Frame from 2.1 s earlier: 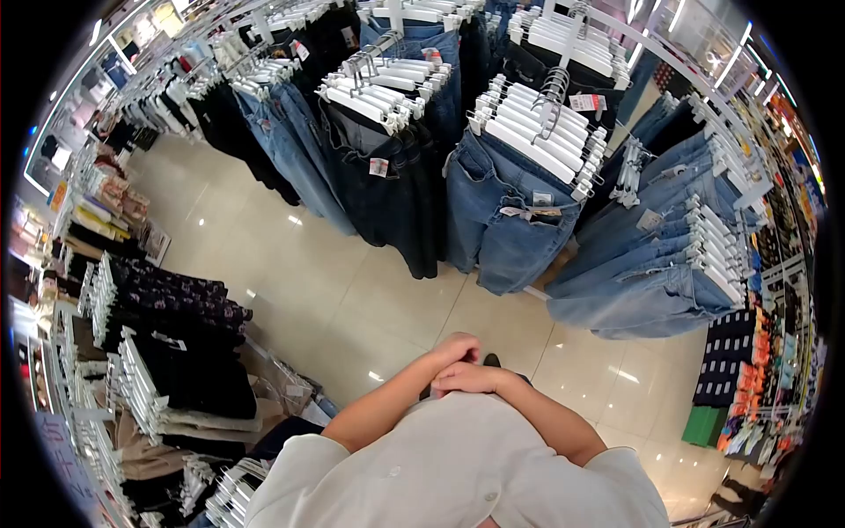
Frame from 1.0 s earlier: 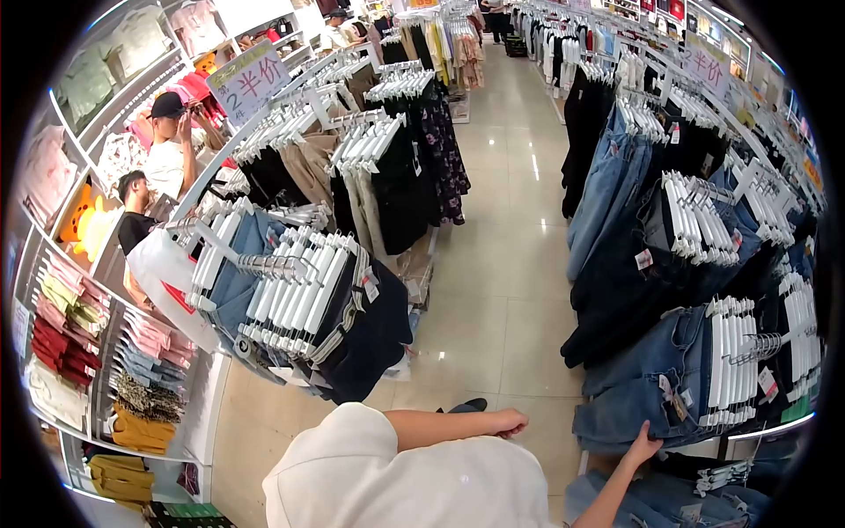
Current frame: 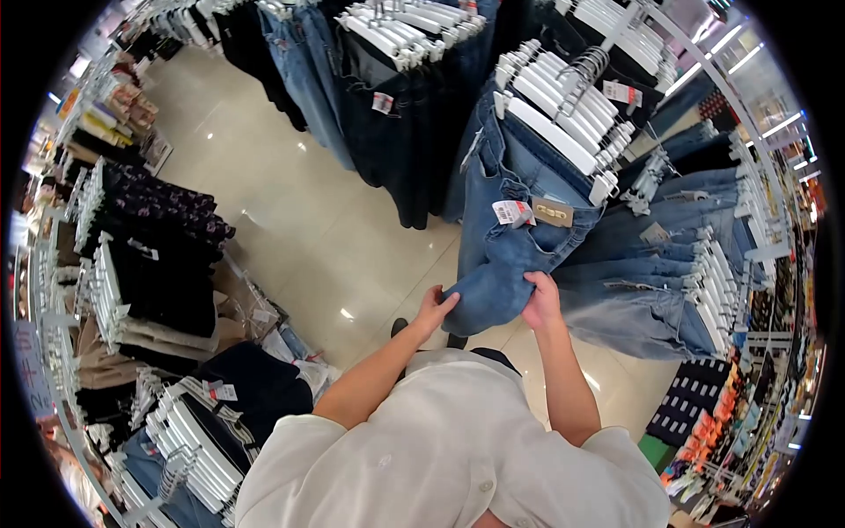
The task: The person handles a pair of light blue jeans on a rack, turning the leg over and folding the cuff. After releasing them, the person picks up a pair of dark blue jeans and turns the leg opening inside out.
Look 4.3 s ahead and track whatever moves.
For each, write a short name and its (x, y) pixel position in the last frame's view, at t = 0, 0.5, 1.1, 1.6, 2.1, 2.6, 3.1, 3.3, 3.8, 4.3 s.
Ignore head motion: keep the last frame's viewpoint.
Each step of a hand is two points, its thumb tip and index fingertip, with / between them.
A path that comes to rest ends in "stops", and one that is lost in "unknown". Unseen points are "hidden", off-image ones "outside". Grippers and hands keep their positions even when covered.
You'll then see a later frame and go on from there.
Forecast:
blue denim jeans: (502, 244) (503, 244) (502, 247) (503, 246) (505, 244) (514, 259) (524, 265) (526, 278) (508, 224) (503, 226)
left hand: (454, 293)/(445, 289) (469, 323)/(465, 326) (473, 340)/(470, 346) (469, 340)/(463, 347) (472, 332)/(465, 334) (518, 230)/(511, 219) (528, 220)/(523, 225) (532, 231)/(530, 239) (545, 265)/(543, 267) (539, 269)/(537, 267)
right hand: (529, 273)/(519, 256) (542, 275)/(534, 265) (505, 297)/(497, 293) (520, 282)/(527, 267) (515, 274)/(515, 260) (524, 284)/(508, 274) (526, 286)/(511, 279) (525, 286)/(514, 280) (523, 277)/(513, 270) (519, 279)/(509, 271)

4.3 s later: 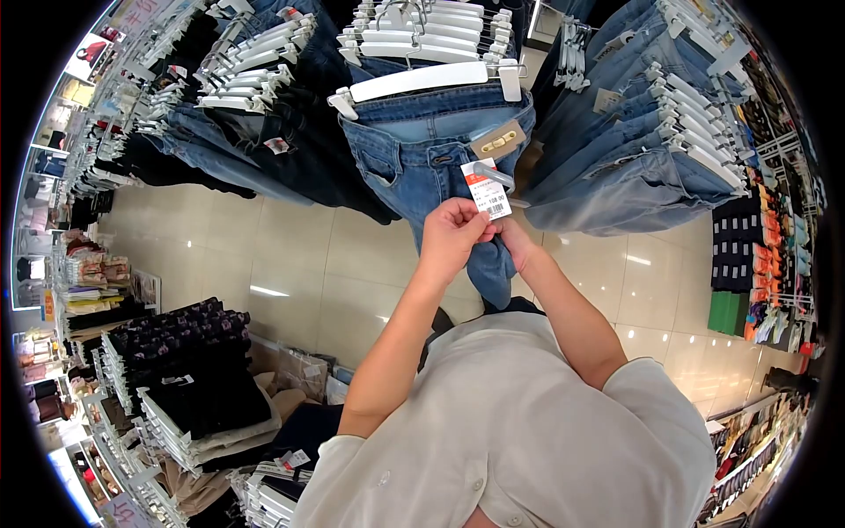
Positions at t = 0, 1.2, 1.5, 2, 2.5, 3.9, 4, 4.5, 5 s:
blue denim jeans: (425, 193) (458, 224) (461, 225) (455, 220) (435, 215) (431, 210) (430, 210) (429, 213) (418, 220)
left hand: (485, 212)/(483, 211) (406, 259)/(418, 260) (413, 248)/(431, 250) (401, 289)/(423, 284) (398, 318)/(397, 315) (405, 333)/(400, 333) (403, 332)/(398, 333) (388, 331)/(393, 333) (390, 351)/(384, 344)
right hand: (485, 227)/(471, 224) (495, 243)/(468, 243) (497, 249)/(466, 246) (504, 240)/(479, 238) (516, 214)/(515, 206) (512, 215)/(513, 214) (512, 215)/(513, 214) (509, 218)/(510, 216) (498, 230)/(501, 217)

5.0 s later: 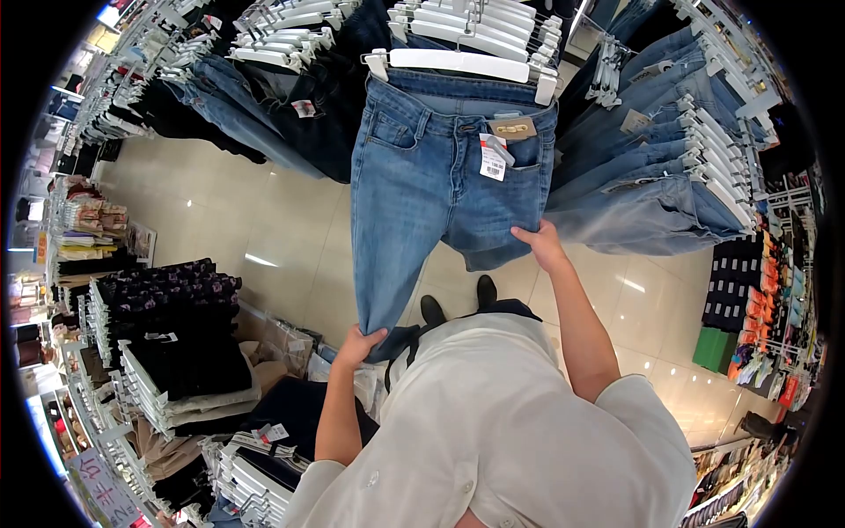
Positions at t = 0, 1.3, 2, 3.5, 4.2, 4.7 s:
blue denim jeans: (436, 205) (417, 208) (425, 213) (379, 187) (393, 167) (402, 164)
left hand: (387, 333)/(381, 325) (291, 352)/(313, 317) (272, 321)/(296, 278) (318, 276)/(350, 258) (385, 287)/(391, 284) (423, 288)/(412, 284)
right hand: (514, 228)/(517, 216) (514, 216)/(510, 227) (511, 270)/(514, 262) (404, 308)/(391, 296) (416, 327)/(412, 292) (419, 302)/(419, 298)

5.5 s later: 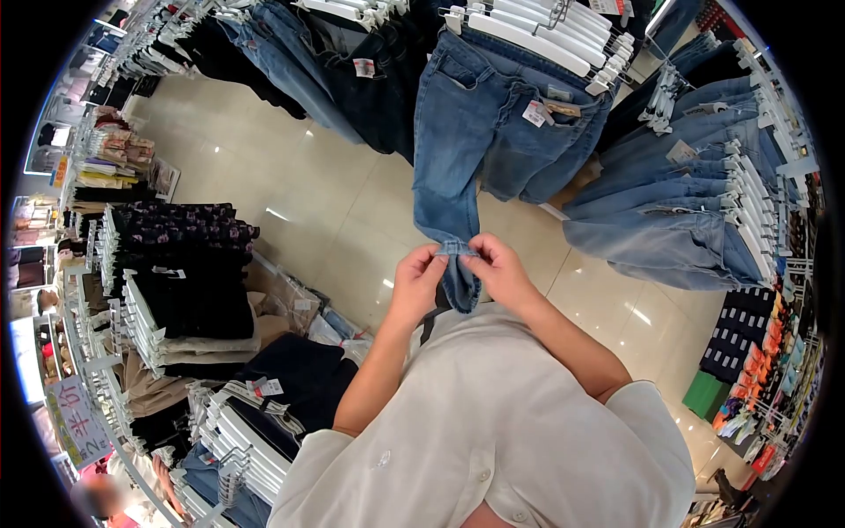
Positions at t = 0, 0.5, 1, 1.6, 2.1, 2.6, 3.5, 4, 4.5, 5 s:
left hand: (444, 256)/(450, 256) (427, 252)/(450, 246) (423, 261)/(437, 268) (427, 266)/(436, 247) (438, 258)/(437, 249) (425, 251)/(442, 248) (430, 260)/(437, 273) (445, 260)/(443, 273) (440, 261)/(441, 272) (462, 272)/(468, 270)
right hand: (462, 259)/(469, 254) (485, 231)/(473, 229) (496, 237)/(477, 230) (471, 274)/(475, 261) (485, 254)/(479, 244) (503, 236)/(487, 235) (496, 249)/(496, 255) (499, 241)/(505, 255) (501, 240)/(506, 255) (501, 237)/(498, 250)

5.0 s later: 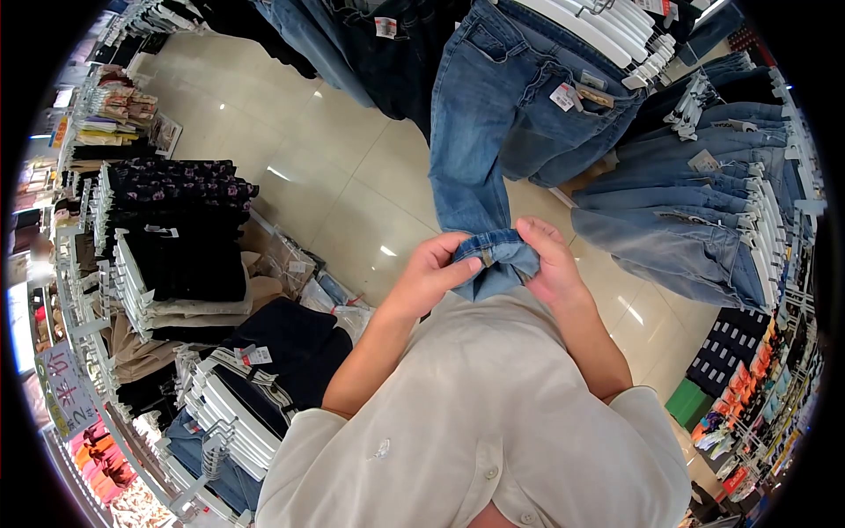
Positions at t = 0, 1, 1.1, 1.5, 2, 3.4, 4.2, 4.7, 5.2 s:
blue denim jeans: (482, 129) (477, 131) (476, 132) (469, 126) (443, 176) (476, 148) (498, 112) (484, 112) (496, 116)
left hand: (477, 254)/(483, 252) (469, 252)/(476, 252) (468, 250)/(476, 253) (459, 247)/(469, 240) (435, 264)/(442, 260) (433, 283)/(424, 264) (490, 230)/(500, 239) (505, 273)/(504, 264) (448, 267)/(448, 271)
right hand: (522, 221)/(518, 234) (494, 252)/(495, 254) (494, 252)/(492, 255) (500, 238)/(500, 230) (470, 247)/(473, 237) (497, 227)/(494, 220) (505, 290)/(507, 285) (490, 242)/(484, 245) (501, 247)/(502, 247)

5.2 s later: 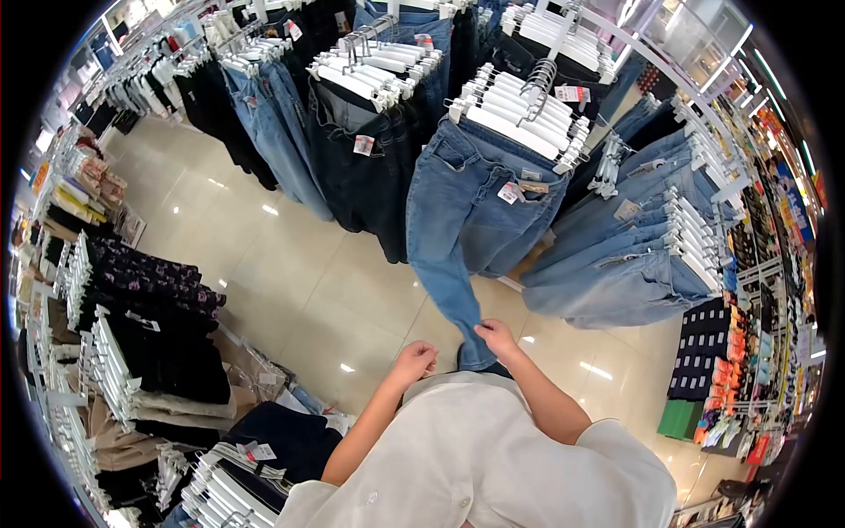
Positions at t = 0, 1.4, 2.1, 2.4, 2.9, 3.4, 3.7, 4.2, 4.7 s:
blue denim jeans: (456, 218) (475, 214) (481, 234) (488, 238) (476, 230) (488, 233) (484, 226) stops
left hand: (436, 350)/(435, 354) (418, 342)/(419, 346) (468, 326)/(458, 309) (460, 341)/(457, 337) (446, 283)/(453, 283) (421, 307)/(430, 308) (418, 334)/(417, 334) (406, 288)/(414, 291) (433, 294)/(433, 289)
right hand: (475, 327)/(475, 328) (492, 241)/(501, 233) (489, 260)/(469, 262) (500, 251)/(478, 252) (473, 306)/(457, 301) (473, 264)/(455, 263) (494, 229)/(475, 227) (439, 314)/(442, 294) (443, 309)/(443, 292)

